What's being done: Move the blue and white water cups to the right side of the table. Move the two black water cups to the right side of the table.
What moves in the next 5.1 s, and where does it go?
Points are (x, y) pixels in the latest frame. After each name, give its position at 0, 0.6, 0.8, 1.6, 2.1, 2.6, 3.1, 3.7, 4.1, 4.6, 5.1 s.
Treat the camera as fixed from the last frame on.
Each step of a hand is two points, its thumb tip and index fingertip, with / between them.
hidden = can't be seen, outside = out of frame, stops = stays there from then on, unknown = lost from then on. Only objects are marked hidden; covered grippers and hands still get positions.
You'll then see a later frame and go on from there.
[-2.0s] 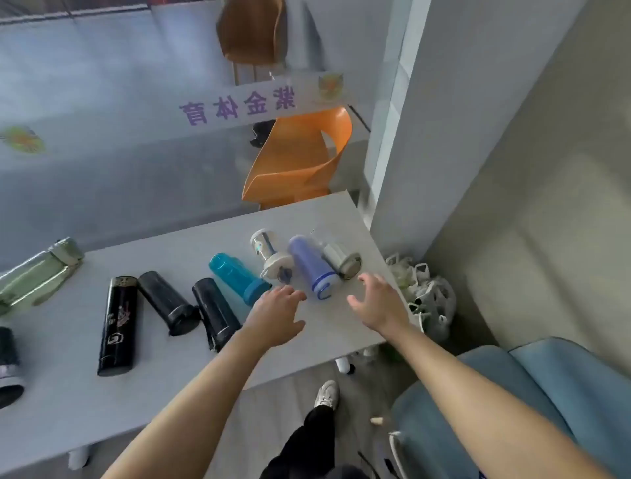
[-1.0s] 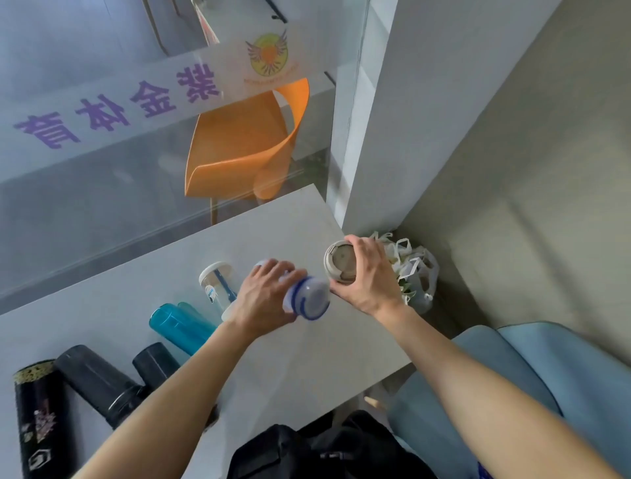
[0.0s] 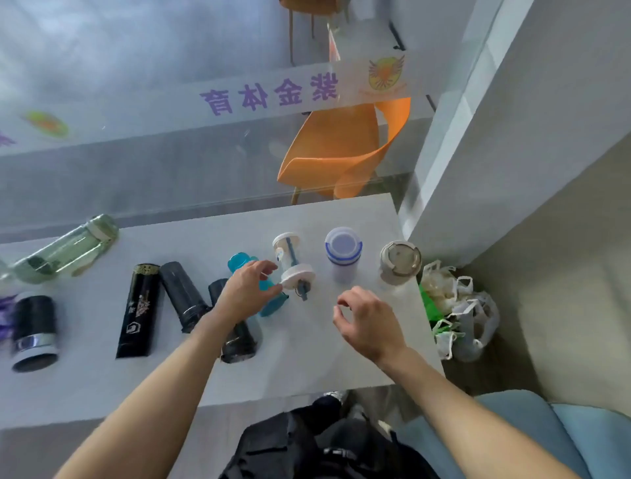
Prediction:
white kids' cup with loop lid: (294, 265) (291, 257) (290, 258) (324, 304) (322, 309) (334, 305) stops
teal bottle: (258, 283) (258, 283) (258, 283) (266, 272) (267, 266) stops
black bottle with strap: (233, 326) (233, 326) (233, 326) (233, 326) (233, 326) (233, 326) (229, 314) (246, 315) (239, 301) (234, 302) (240, 305)
dark grey tumbler: (184, 295) (184, 295) (184, 295) (184, 295) (184, 295) (184, 295) (184, 295) (192, 290) (191, 284) (200, 283) (205, 283)
left hand: (285, 285)/(276, 267) (237, 303)/(241, 285) (238, 298)/(243, 280) (282, 287)/(283, 264) (263, 257)/(270, 255) (220, 259)/(230, 264) (184, 336)/(178, 316) (205, 328)/(206, 294) (186, 280)/(188, 277) (189, 278)/(196, 277) (124, 312)/(127, 310)
right hand: (338, 309)/(346, 310) (275, 277)/(307, 251) (288, 278)/(308, 254) (327, 339)/(343, 302) (309, 330)/(330, 289) (269, 315)/(277, 311) (218, 351)/(252, 318) (228, 329)/(255, 301) (217, 313)/(240, 274) (196, 317)/(247, 270) (136, 323)/(147, 327)

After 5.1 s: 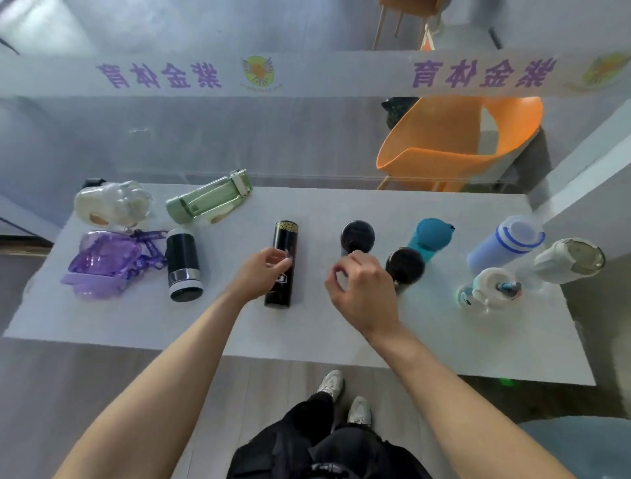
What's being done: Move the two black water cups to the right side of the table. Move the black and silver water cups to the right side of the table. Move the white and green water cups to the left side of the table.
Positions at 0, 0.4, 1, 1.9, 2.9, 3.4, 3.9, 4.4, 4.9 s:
black thermos with gold pattern: (282, 263) (283, 262) (284, 263) (314, 277) (315, 285) stops
black and silver thermos: (183, 264) (184, 260) (201, 268) (263, 254) (270, 254) stops
green translucent bottle: (209, 198) (209, 198) (209, 198) (209, 198) (209, 198) (215, 199) (224, 203) (160, 176) (150, 181)
white translucent jug bottle: (112, 204) (112, 204) (112, 204) (112, 204) (112, 204) (119, 209) (133, 215) (115, 204) (112, 217)
left hand: (290, 260)/(287, 259) (195, 278)/(182, 279) (200, 288)/(180, 277) (262, 264)/(258, 232) (182, 270)/(179, 255) (138, 225)/(133, 184) (126, 207)/(121, 185) (103, 200)/(75, 187) (99, 216)/(72, 204)
right hand: (336, 269)/(341, 275) (269, 289)/(296, 266) (270, 290)/(313, 266) (291, 281)/(324, 259) (190, 237)/(207, 232) (180, 188)/(220, 209) (200, 189)/(226, 208) (135, 189)/(166, 172) (136, 205)/(160, 187)

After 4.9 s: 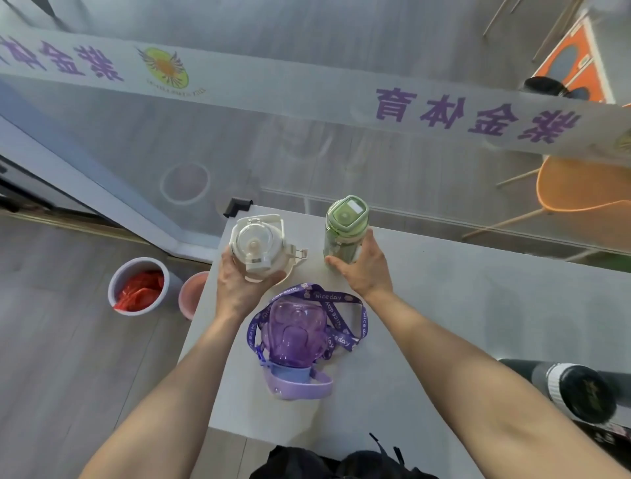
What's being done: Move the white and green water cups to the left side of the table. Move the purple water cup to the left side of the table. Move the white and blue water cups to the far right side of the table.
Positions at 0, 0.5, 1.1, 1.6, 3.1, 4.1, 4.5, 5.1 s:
purple bottle with lanyard: (296, 344) (296, 344) (301, 337) (308, 331) (266, 295) stops
left hand: (287, 274)/(240, 244) (255, 371)/(254, 335) (289, 355)/(281, 357) (275, 327)/(278, 345) outside outside outside outside
right hand: (327, 261)/(355, 238) (333, 337)/(335, 325) (386, 381)/(382, 377) (399, 396)/(398, 393) outside outside outside outside

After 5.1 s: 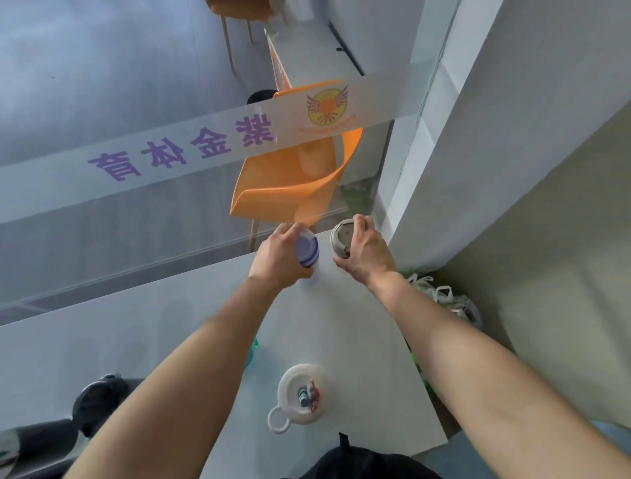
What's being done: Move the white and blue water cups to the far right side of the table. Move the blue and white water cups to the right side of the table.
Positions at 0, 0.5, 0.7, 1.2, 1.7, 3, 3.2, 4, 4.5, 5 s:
white kids' cup with loop lid: (303, 393) (303, 393) (303, 393) (303, 393) (303, 393) (255, 316) (243, 283) (241, 271) stops
teal bottle: (251, 352) (251, 352) (251, 352) (251, 352) (251, 352) (198, 300) (193, 288) (188, 287) stops
left hand: (314, 272)/(307, 231) (312, 270)/(307, 224) (312, 271)/(306, 224) (304, 278)/(281, 207) (250, 314)/(223, 294) (201, 321)/(179, 282) (193, 309)/(177, 268) (193, 300)/(172, 264) stops
right hand: (333, 258)/(356, 224) (334, 257)/(356, 221) (334, 257)/(356, 221) (332, 266)/(360, 211) (266, 351)/(286, 324) (244, 340)/(259, 304) (231, 305)/(247, 271) (227, 292)/(248, 260) (225, 294)/(257, 254) (228, 288)/(262, 253)

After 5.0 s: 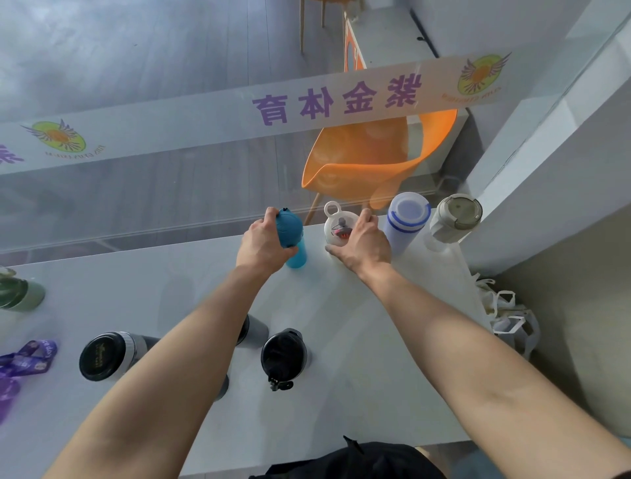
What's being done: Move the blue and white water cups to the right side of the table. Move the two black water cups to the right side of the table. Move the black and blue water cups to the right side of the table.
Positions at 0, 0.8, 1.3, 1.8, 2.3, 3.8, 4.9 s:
black bottle with strap: (284, 357) (284, 357) (266, 296) (226, 251) (219, 248) (170, 284) (216, 255)
dark grey tumbler: (250, 331) (250, 331) (196, 301) (159, 258) (152, 258) (147, 267) (147, 267)
left hand: (296, 250)/(278, 215) (237, 313)/(244, 283) (218, 314)/(221, 266) (190, 262)/(170, 238) (180, 261)/(160, 240) (112, 342)/(127, 314) (221, 264)/(232, 219)
right hand: (327, 247)/(362, 219) (247, 355)/(277, 316) (248, 327)/(268, 281) (206, 267)/(224, 227) (203, 262)/(222, 223) (99, 399)/(156, 340) (281, 252)/(293, 224)

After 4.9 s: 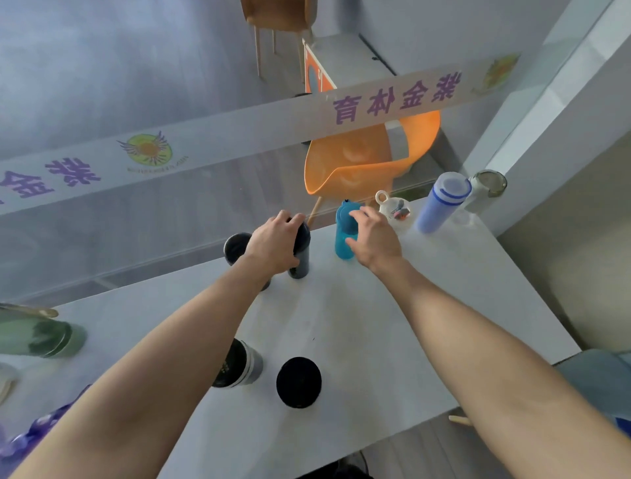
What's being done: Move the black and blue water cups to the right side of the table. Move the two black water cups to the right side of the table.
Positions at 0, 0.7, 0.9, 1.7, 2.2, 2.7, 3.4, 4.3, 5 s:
dark grey tumbler: (243, 254) (243, 254) (253, 262) (247, 257) stops
black thermos with gold pattern: (299, 382) (299, 382) (299, 382) (299, 382) (297, 379) (239, 351) (140, 293) (123, 301) (136, 290)
black and silver thermos: (238, 363) (238, 363) (238, 363) (238, 363) (239, 355) (162, 356) (97, 367) (197, 333) (192, 279)
left hand: (300, 259)/(303, 216) (297, 268)/(285, 199) (262, 274)/(251, 231) (227, 287)/(212, 232) (246, 390)/(231, 328) (167, 373)/(144, 336) (101, 383)/(70, 349) (126, 321)/(100, 288) (139, 298)/(120, 256)
right hand: (349, 239)/(354, 213) (338, 232)/(342, 206) (313, 241)/(303, 215) (303, 258)/(295, 249) (280, 416)/(284, 342) (228, 370)/(237, 328) (133, 322)/(152, 251) (179, 356)/(194, 305) (175, 295)/(197, 252)

